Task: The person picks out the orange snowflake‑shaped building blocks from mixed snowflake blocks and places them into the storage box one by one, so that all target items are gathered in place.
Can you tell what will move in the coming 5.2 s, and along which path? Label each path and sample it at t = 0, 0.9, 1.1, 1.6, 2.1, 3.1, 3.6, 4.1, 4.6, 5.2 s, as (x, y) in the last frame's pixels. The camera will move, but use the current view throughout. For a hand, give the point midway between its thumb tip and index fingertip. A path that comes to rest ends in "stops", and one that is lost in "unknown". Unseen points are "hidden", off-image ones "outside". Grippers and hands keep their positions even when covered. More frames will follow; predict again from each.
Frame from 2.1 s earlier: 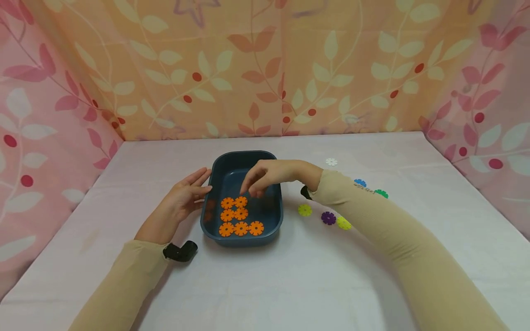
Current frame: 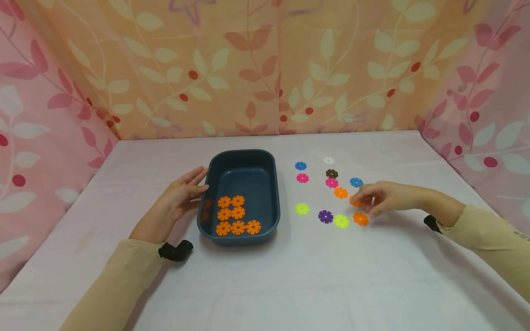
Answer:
orange snowflake block: (360, 219) (361, 219) (363, 218) (361, 214) (350, 198) (318, 181) (297, 181) (274, 184) (258, 189) (252, 203)
right hand: (360, 212) (361, 221) (363, 220) (363, 214) (350, 198) (319, 179) (297, 178) (273, 180) (256, 186) (249, 200)

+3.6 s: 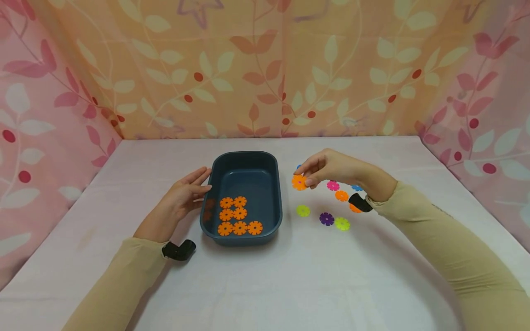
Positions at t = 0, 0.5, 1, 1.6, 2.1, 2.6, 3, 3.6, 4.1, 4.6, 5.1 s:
orange snowflake block: (300, 182) (277, 185) (260, 190) (255, 204) (254, 209) stops
right hand: (300, 179) (276, 181) (258, 187) (252, 200) (251, 206) (247, 202) (246, 201) (248, 186) (278, 175) (312, 178) (338, 185)

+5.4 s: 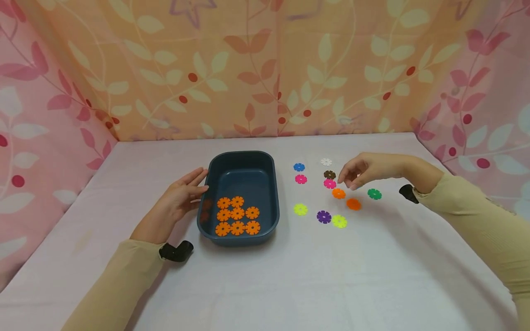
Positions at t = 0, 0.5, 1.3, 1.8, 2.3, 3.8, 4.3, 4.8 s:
orange snowflake block: (354, 204) (354, 204) (353, 204) (354, 205) (355, 202) (314, 170) (295, 169) (276, 175)
right hand: (345, 188) (354, 199) (354, 206) (354, 206) (357, 202) (314, 167) (295, 166) (275, 169)

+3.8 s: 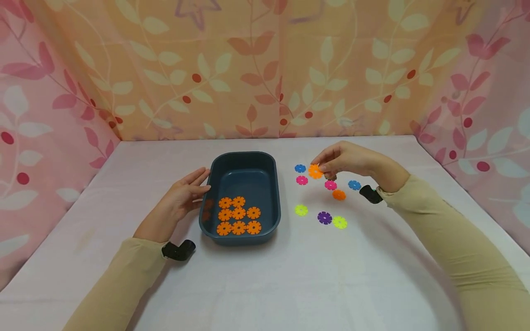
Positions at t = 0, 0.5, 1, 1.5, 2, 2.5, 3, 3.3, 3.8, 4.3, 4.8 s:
orange snowflake block: (316, 171) (297, 170) (278, 175) (259, 181) (254, 193) (254, 198) stops
right hand: (315, 168) (296, 167) (276, 170) (255, 174) (247, 187) (249, 192) (249, 193) (245, 187) (256, 175) (296, 176) (330, 189)

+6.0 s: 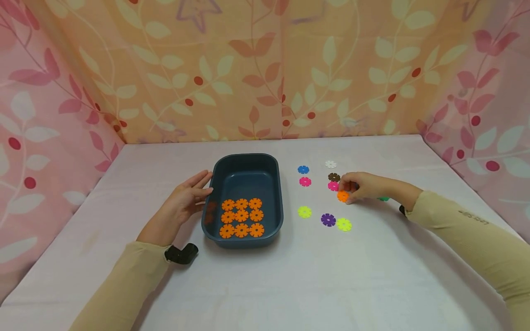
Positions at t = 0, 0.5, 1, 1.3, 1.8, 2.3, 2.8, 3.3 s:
orange snowflake block: (344, 196) (342, 197) (322, 180) (303, 170) (269, 169) (244, 172) (232, 182) (233, 190)
right hand: (343, 198) (341, 198) (324, 180) (305, 170) (270, 168) (245, 171) (231, 180) (230, 187)

